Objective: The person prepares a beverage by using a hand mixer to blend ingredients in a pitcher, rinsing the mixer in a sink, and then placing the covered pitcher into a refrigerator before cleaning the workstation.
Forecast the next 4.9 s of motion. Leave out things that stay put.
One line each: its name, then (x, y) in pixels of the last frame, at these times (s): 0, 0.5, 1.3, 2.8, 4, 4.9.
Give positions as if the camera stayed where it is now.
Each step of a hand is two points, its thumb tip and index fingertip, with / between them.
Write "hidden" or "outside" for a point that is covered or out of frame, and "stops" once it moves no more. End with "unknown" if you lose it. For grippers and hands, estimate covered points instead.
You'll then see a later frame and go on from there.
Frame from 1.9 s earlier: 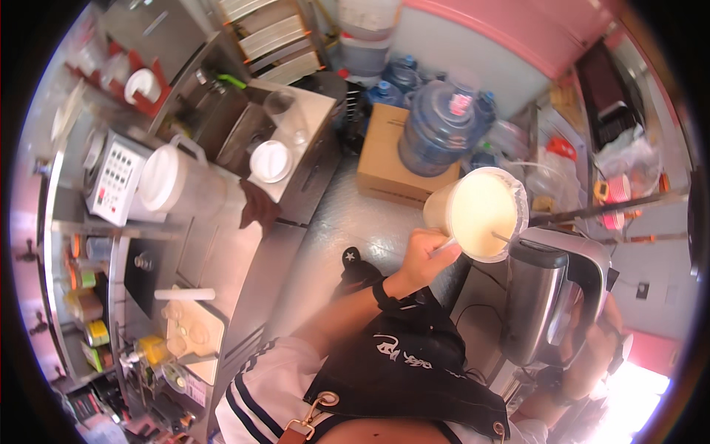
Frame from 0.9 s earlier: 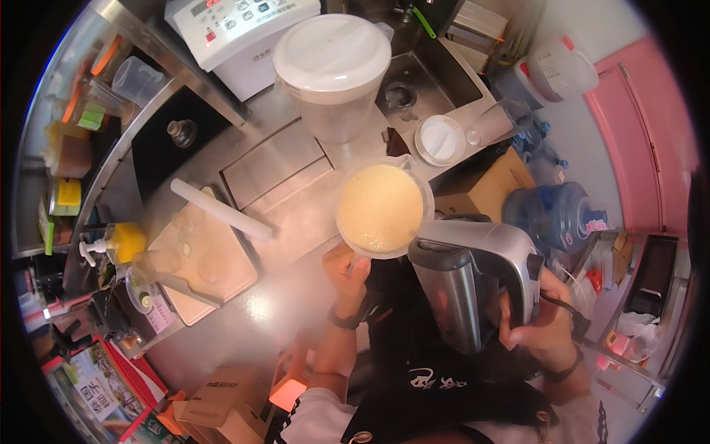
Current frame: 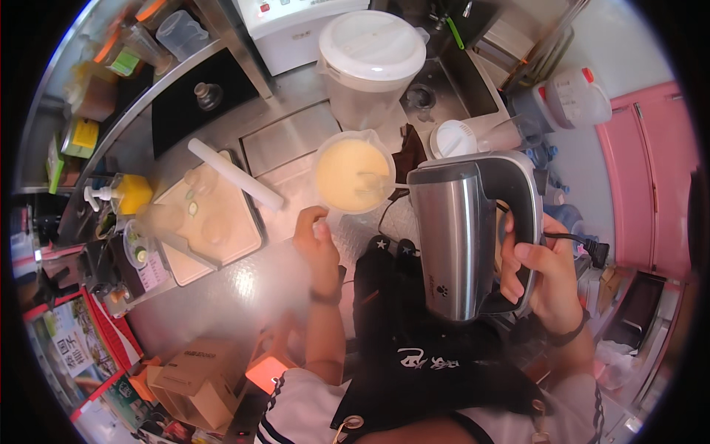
silver electric hand mixer: (472, 235) (494, 226) (521, 176) (590, 62) (544, 59) (526, 73)
clear plastic shaker cup: (501, 135) (501, 135) (501, 135) (501, 135) (518, 134) (512, 205)
left hand: (324, 220)/(329, 226) (418, 232)/(411, 219) (435, 243)/(435, 229) (578, 118)/(578, 112) (526, 139)/(514, 108) (553, 248)/(406, 227)
right hand: (519, 245)/(509, 226) (551, 211)/(531, 198) (584, 126)/(555, 124) (609, 42)/(601, 41) (557, 57)/(540, 45) (543, 69)/(526, 57)

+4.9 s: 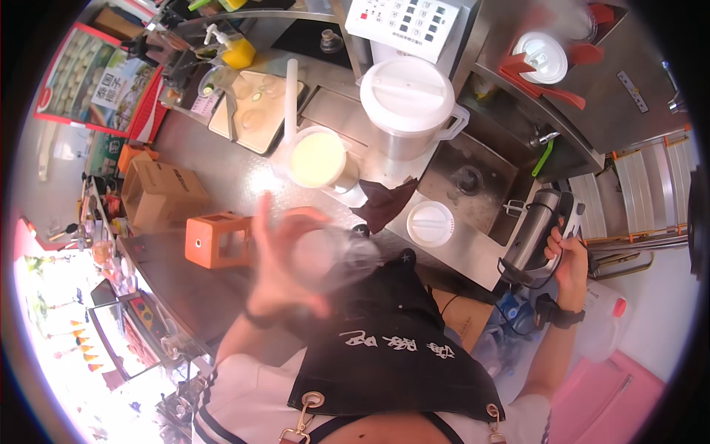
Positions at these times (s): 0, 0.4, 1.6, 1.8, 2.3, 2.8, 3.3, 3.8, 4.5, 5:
silver electric hand mixer: (544, 231) (534, 222) (516, 202) (514, 198) (528, 179) (506, 169) (521, 166) (518, 168) (505, 176) (507, 168)
clear plastic shaker cup: (333, 258) (246, 107) (350, 66) stops
left hand: (330, 323)/(262, 191) (259, 125)/(207, 86) (346, 200)/(355, 173) (506, 209)/(505, 201) (532, 194)/(527, 186) (513, 177)/(505, 158) (518, 147)/(517, 154) (524, 183)/(511, 162) (510, 199)/(507, 175) (514, 176)/(500, 183)
right hand: (563, 242)/(560, 220) (553, 236)/(552, 214) (522, 210)/(522, 192) (509, 208)/(509, 188) (511, 200)/(524, 179) (534, 230)/(535, 223) (494, 270)/(492, 258) (521, 178)/(528, 175) (534, 168)/(537, 157) (516, 137)/(516, 126)

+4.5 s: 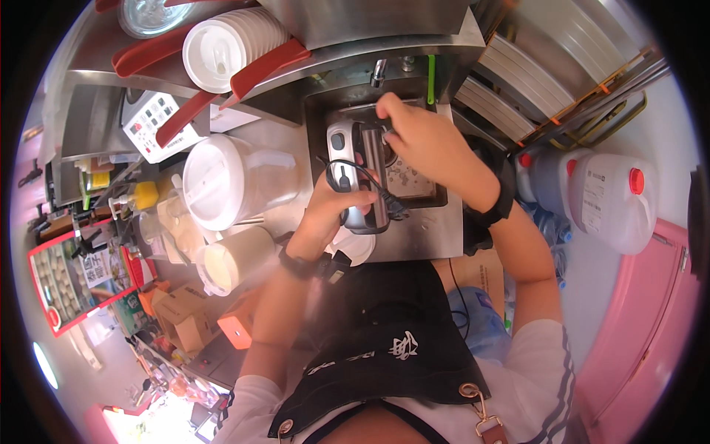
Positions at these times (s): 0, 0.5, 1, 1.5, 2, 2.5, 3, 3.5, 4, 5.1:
silver electric hand mixer: (357, 172) (346, 169) (340, 167) (345, 168) (342, 153) (355, 148) (331, 147) (342, 146) (333, 155) (336, 175)
dark brown cloth: hidden hidden hidden hidden hidden hidden hidden (366, 278) (426, 253) (371, 152)
left hand: (376, 196)/(365, 163) (350, 179)/(356, 183) (303, 161)/(343, 193) (328, 162)/(343, 189) (338, 146)/(343, 153) (355, 155)/(357, 147) (335, 152)/(340, 140) (331, 157)/(336, 145) (310, 193)/(308, 169) (320, 233)/(312, 208)
right hand: (390, 129)/(385, 113) (393, 77)/(387, 64) (380, 63)/(375, 53) (384, 72)/(380, 59) (393, 235)/(390, 234) (281, 263)/(273, 249) (275, 287)/(279, 270) (368, 303)/(363, 279) (419, 273)/(406, 249) (369, 160)/(369, 145)

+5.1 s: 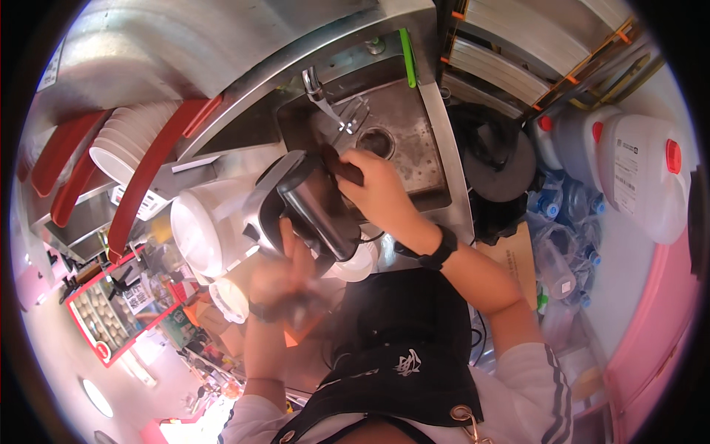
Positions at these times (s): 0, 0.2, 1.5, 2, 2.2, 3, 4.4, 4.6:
silver electric hand mixer: (305, 209) (293, 204) (334, 220) (330, 218) (352, 219) (343, 220) (301, 181) (295, 178)
dark brown cloth: (344, 169) (373, 169) (330, 201) (307, 209) (299, 213) (312, 205) (354, 178) (341, 169)
left hand: (298, 275)/(286, 251) (285, 265)/(275, 249) (353, 250)/(348, 238) (343, 255)/(352, 233) (355, 249)/(364, 226) (354, 255)/(361, 224) (327, 197)/(317, 167) (322, 200)/(308, 167)
right hand: (344, 179)/(340, 160) (375, 175)/(376, 161) (336, 193)/(316, 185) (318, 187)/(300, 187) (314, 209)/(298, 224) (319, 198)/(306, 206) (358, 193)/(349, 168) (352, 181)/(340, 163)

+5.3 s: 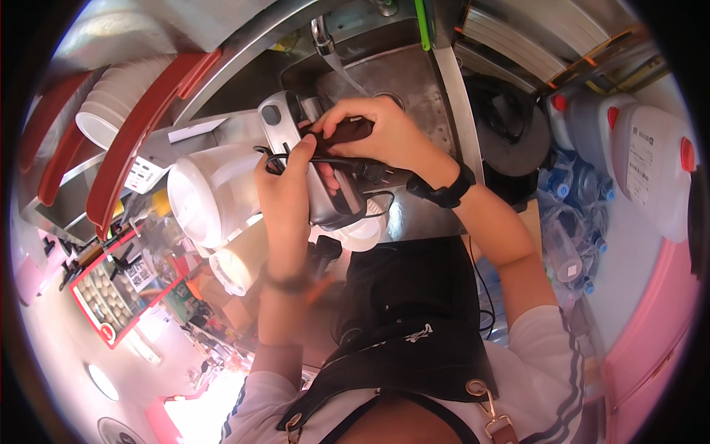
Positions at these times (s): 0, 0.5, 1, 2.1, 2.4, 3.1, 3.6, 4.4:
silver electric hand mixer: (311, 155) (296, 141) (305, 141) (299, 167) (273, 193) (263, 242) (301, 253) (263, 313)
dark brown cloth: (344, 133) (356, 189) (340, 137) (441, 172) (448, 210) (404, 215) (423, 120) (424, 233)
left hand: (307, 135)/(312, 133) (304, 162)/(303, 143) (327, 164)/(310, 128) (285, 198)/(283, 168) (264, 232)/(259, 215) (252, 300)/(243, 270) (291, 305)/(292, 282) (260, 341)/(248, 318)
right hand: (334, 149)/(332, 132) (344, 166)/(342, 146) (336, 151)/(335, 98) (471, 165)/(452, 116) (470, 198)/(453, 160) (440, 159)/(411, 157) (461, 96)/(438, 79) (407, 191)/(421, 181)

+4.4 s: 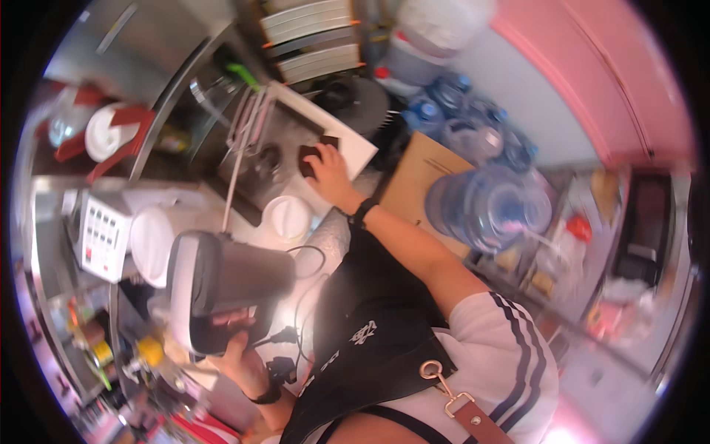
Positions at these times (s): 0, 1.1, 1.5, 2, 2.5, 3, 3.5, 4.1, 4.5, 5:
silver electric hand mixer: (227, 291) (553, 259) (566, 217) (580, 217) (573, 213) stops
left hand: (241, 336)/(217, 310) (544, 283)/(553, 275) (562, 228)/(567, 225) (572, 217)/(577, 217) (567, 209)/(571, 205) (578, 214)/(578, 204) (584, 205)/(585, 199) (573, 212)/(576, 201) (590, 260)/(592, 255) (603, 309)/(602, 311)
right hand: (310, 179)/(310, 160) (517, 284)/(510, 272) (535, 248)/(532, 239) (553, 230)/(550, 225) (541, 237)/(541, 232) (565, 209)/(563, 210) (599, 220)/(598, 221) (581, 222)/(584, 226) (573, 229)/(578, 231) (548, 248)/(551, 241)

